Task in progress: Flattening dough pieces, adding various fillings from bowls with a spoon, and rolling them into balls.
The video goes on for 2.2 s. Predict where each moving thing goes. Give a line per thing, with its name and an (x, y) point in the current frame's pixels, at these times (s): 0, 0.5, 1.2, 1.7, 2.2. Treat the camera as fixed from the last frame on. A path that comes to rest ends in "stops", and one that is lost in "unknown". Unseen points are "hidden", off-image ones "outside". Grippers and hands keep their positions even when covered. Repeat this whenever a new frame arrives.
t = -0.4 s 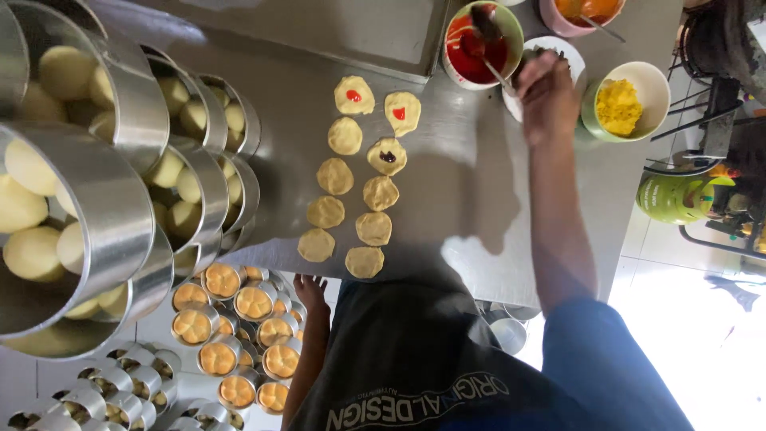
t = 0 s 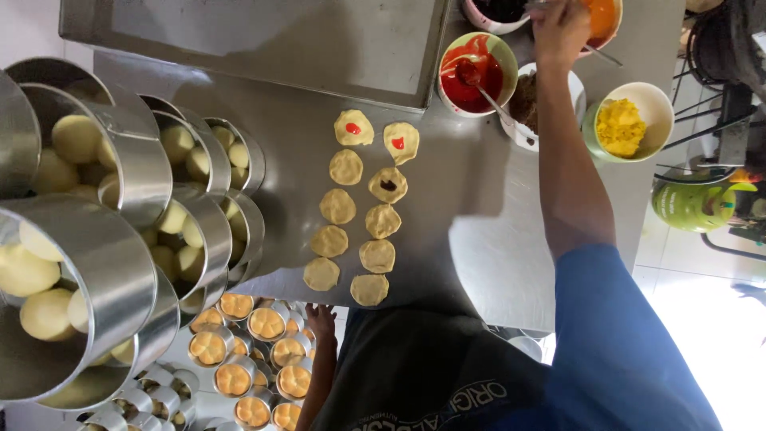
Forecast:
metal spoon with dark jam: (533, 7) hidden hidden (459, 68) (384, 166)

